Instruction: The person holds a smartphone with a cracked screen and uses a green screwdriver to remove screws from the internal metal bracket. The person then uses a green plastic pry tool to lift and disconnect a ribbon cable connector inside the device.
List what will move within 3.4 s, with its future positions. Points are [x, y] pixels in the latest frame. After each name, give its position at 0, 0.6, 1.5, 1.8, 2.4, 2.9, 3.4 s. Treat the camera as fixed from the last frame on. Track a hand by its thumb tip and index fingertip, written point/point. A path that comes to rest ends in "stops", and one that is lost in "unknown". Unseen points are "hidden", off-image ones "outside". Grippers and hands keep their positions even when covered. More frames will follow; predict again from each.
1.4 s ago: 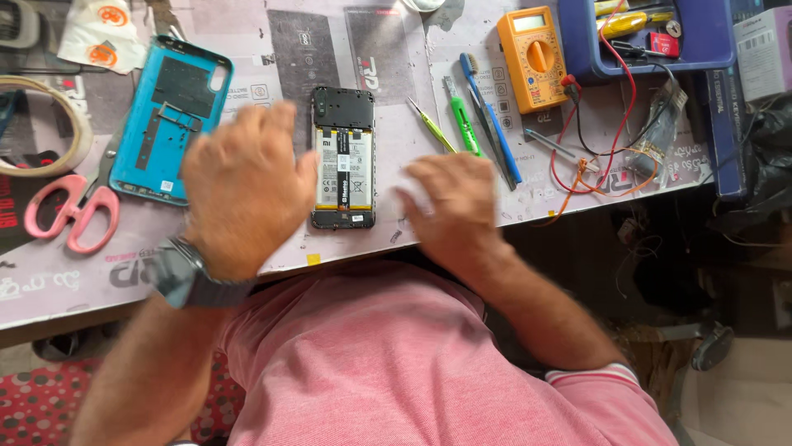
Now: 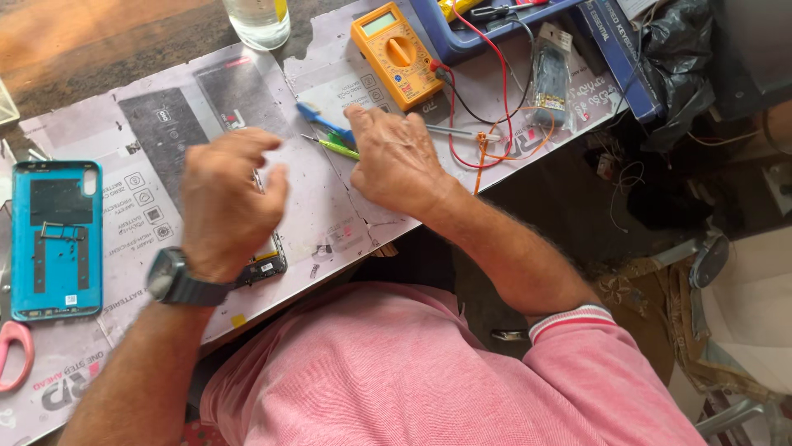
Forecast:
bunch of tools (green screwdrivers, blue brush, tweezers): [346, 139] [422, 75] [512, 9] [512, 9] [512, 9] [512, 9] hidden
left hand: [282, 169]/[278, 144] [217, 136]/[214, 130] [212, 145]/[215, 134] [224, 131]/[221, 125] [166, 156]/[152, 162] [211, 285]/[201, 299] [213, 302]/[203, 317]
right hand: [365, 158]/[354, 110] [446, 99]/[425, 71] [433, 83]/[439, 63] [463, 114]/[468, 111] [258, 224]/[263, 214] [262, 233]/[263, 226] [268, 249]/[266, 233]

